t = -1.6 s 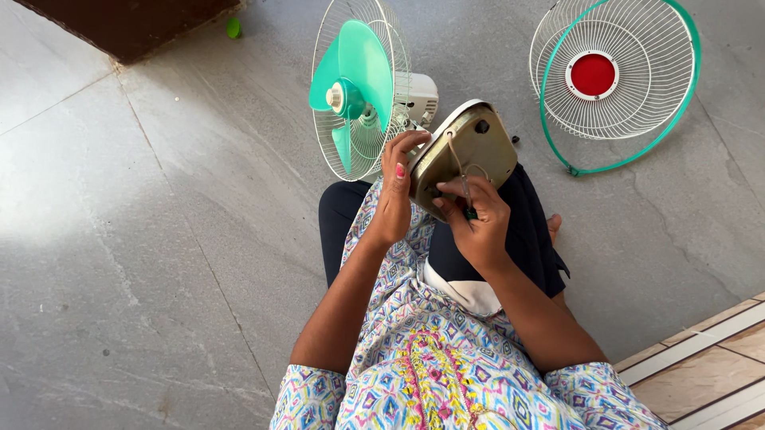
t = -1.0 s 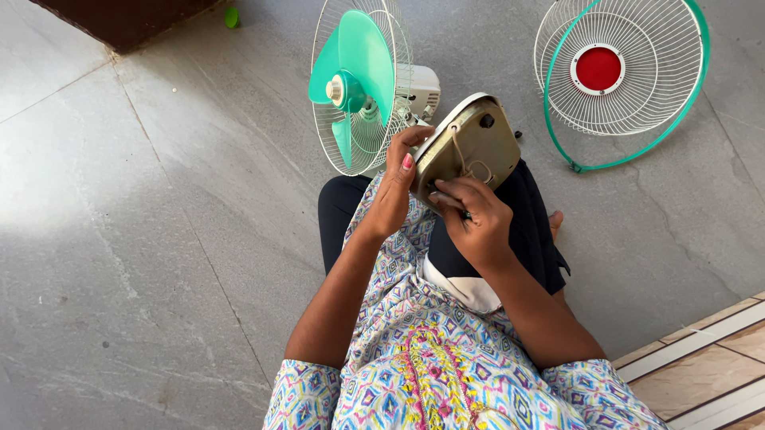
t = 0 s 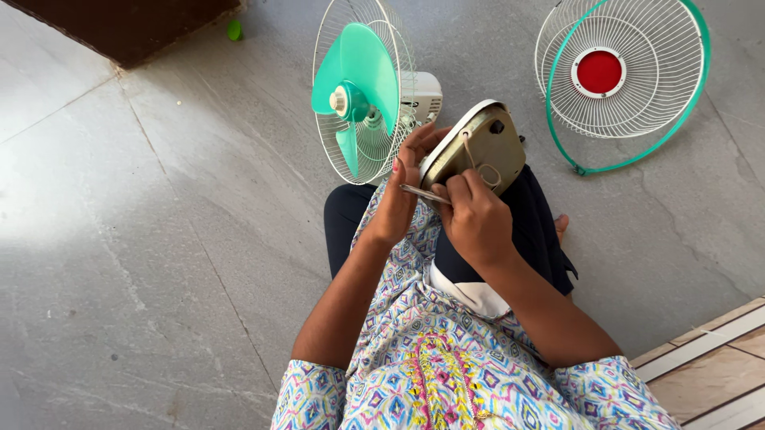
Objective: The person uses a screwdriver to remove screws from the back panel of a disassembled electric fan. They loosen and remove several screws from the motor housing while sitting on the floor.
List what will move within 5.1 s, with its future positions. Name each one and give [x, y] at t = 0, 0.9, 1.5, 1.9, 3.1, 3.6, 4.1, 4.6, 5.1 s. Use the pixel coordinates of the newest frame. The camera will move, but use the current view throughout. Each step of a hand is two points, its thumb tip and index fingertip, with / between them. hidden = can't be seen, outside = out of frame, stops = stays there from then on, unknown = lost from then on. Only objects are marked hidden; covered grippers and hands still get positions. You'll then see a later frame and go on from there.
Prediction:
green-handled screwdriver: [436, 198] [464, 191] [482, 193] [478, 190] [471, 196] [463, 185] [467, 194] [467, 206] [459, 203]
black rubber foot with screw: hidden hidden [453, 188] [445, 186] [439, 188] [434, 184] [435, 189] [435, 189] hidden
left hand: [392, 159]/[431, 121] [435, 200]/[441, 136] [442, 191]/[415, 145] [437, 193]/[418, 146] stops
right hand: [434, 186]/[452, 195] [444, 195]/[449, 196] [448, 196]/[458, 183] [445, 194]/[453, 180] [439, 196]/[446, 182] [439, 189]/[441, 180] [443, 187]/[444, 182] [436, 197]/[444, 183] [437, 191]/[442, 179]

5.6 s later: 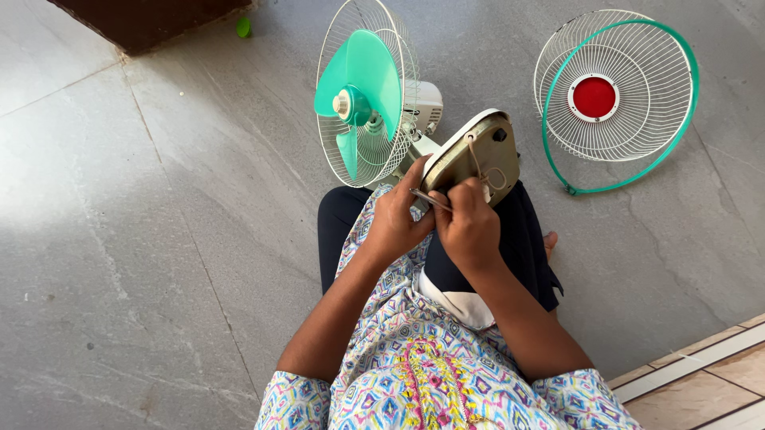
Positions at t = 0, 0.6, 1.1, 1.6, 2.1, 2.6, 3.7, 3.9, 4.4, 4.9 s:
green-handled screwdriver: [439, 204] [442, 193] [446, 193] [481, 211] [487, 224] [474, 221] [501, 231] [537, 191] [545, 182] [547, 175]
left hand: [438, 205]/[425, 153] [437, 207]/[435, 176] [434, 202]/[432, 183] stops
right hand: [432, 193]/[453, 199] [434, 187]/[447, 195] [427, 192]/[446, 192] [468, 222]/[478, 206] [492, 236]/[497, 225] [480, 234]/[487, 229] [501, 252]/[508, 237] [524, 205]/[535, 183] [547, 202]/[552, 179] [554, 204]/[557, 178]

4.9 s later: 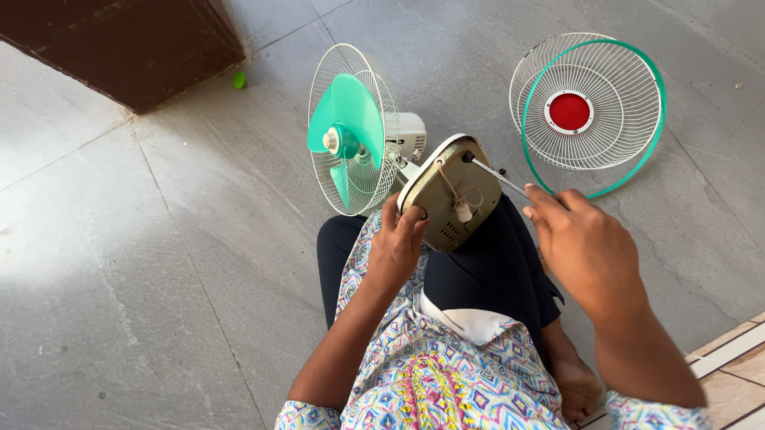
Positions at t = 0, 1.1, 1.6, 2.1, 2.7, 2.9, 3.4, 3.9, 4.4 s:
green-handled screwdriver: [519, 190] [531, 181] [557, 172] [453, 230] [434, 214] [443, 215] [499, 260] [490, 259] [485, 259]
right hand: [529, 216]/[529, 192] [540, 191]/[535, 174] [563, 171]/[557, 167] [440, 238]/[449, 212] [421, 221]/[433, 213] [438, 242]/[450, 213] [513, 281]/[511, 255] [504, 275]/[503, 253] [499, 279]/[507, 255]

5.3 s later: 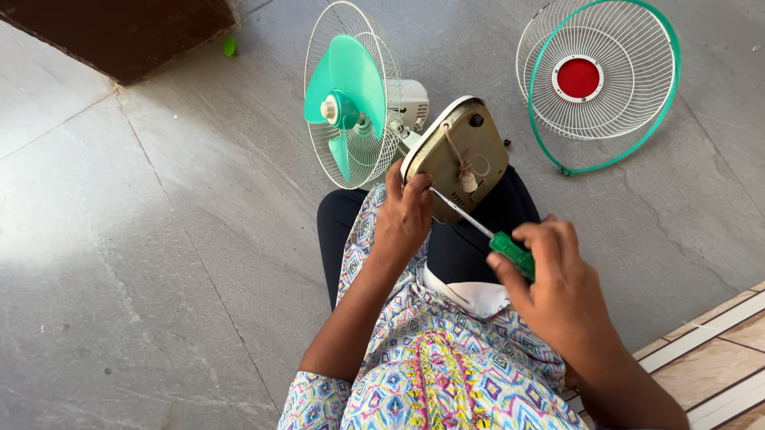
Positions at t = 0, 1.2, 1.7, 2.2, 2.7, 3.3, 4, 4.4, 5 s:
green-handled screwdriver: [488, 234] [489, 236] [491, 233] [493, 232] [492, 234] [495, 230] [499, 225] [502, 206] [531, 151]
black rubber foot with screw: [427, 185] [430, 185] [428, 183] [430, 184] [429, 184] [428, 183] [428, 177] [436, 153] [452, 116]
left hand: [429, 190]/[426, 175] [433, 191]/[431, 177] [432, 191]/[422, 173] [432, 191]/[422, 175] [430, 192]/[419, 177] [430, 192]/[423, 177] [433, 186]/[417, 168] [441, 160]/[423, 138] [457, 127]/[451, 100]
right hand: [497, 259]/[520, 237] [500, 265]/[520, 247] [508, 251]/[520, 245] [511, 256]/[528, 244] [510, 251]/[525, 238] [520, 255]/[533, 244] [523, 253]/[538, 234] [519, 224]/[533, 210] [547, 173]/[567, 159]

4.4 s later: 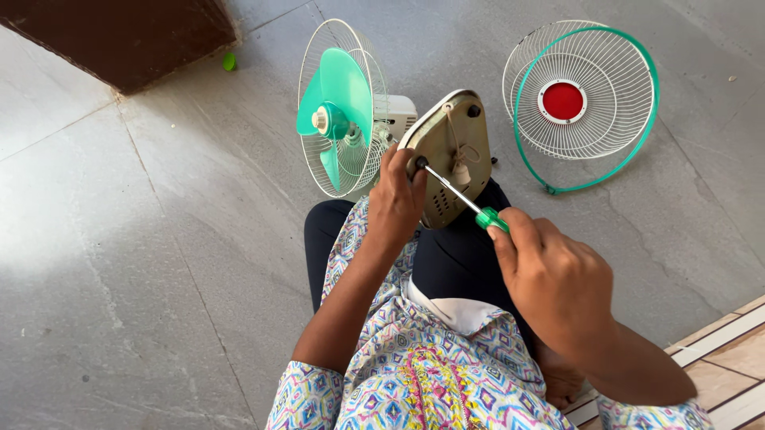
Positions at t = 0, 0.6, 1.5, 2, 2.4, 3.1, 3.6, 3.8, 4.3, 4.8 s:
green-handled screwdriver: [479, 213] [507, 160] [492, 192] [497, 194] [499, 199] [509, 201] [512, 200] stops
black rubber foot with screw: [421, 162] [436, 127] [434, 136] [435, 136] [437, 139] stops
left hand: [425, 170]/[408, 147] [440, 138]/[434, 112] [444, 159]/[420, 127] [482, 194]/[492, 172] [483, 189]/[496, 169] [493, 197]/[512, 169] [503, 198]/[518, 175] [504, 195]/[521, 169] [506, 210]/[537, 187] [501, 207]/[532, 176]
right hand: [495, 231]/[509, 217] [522, 182]/[540, 168] [504, 218]/[521, 203] [514, 215]/[523, 204] [516, 237]/[529, 218] [525, 243]/[554, 219] [543, 216]/[558, 217] [546, 229]/[573, 200] [554, 216]/[572, 215] [539, 230]/[561, 213]

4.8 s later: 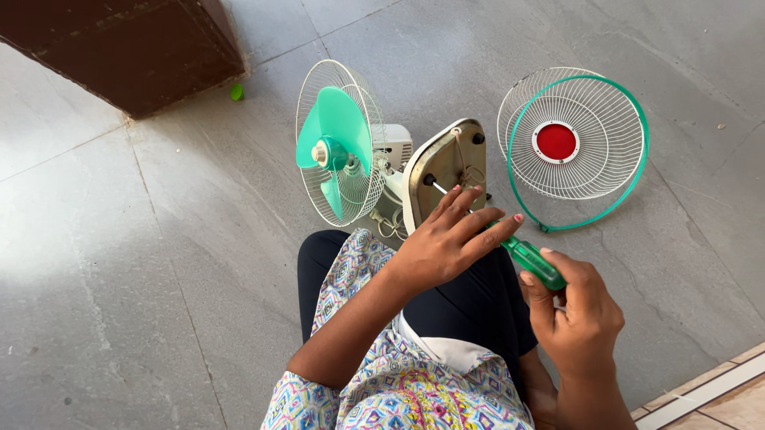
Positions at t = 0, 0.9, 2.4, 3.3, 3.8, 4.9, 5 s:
green-handled screwdriver: [500, 234] [496, 242] [494, 218] [506, 211] [508, 216] [508, 213] [504, 211]
black rubber foot with screw: [429, 179] [434, 176] [434, 176] [441, 180] [442, 181] [449, 179] [449, 179]
left hand: [489, 244]/[519, 216] [495, 252]/[509, 226] [446, 190]/[439, 157] [450, 192]/[445, 168] stops
right hand: [525, 269]/[547, 254] [515, 281]/[549, 269] [510, 241]/[537, 228] [526, 225]/[543, 216] [515, 237]/[524, 217] [540, 226]/[540, 216] [535, 220]/[535, 215]

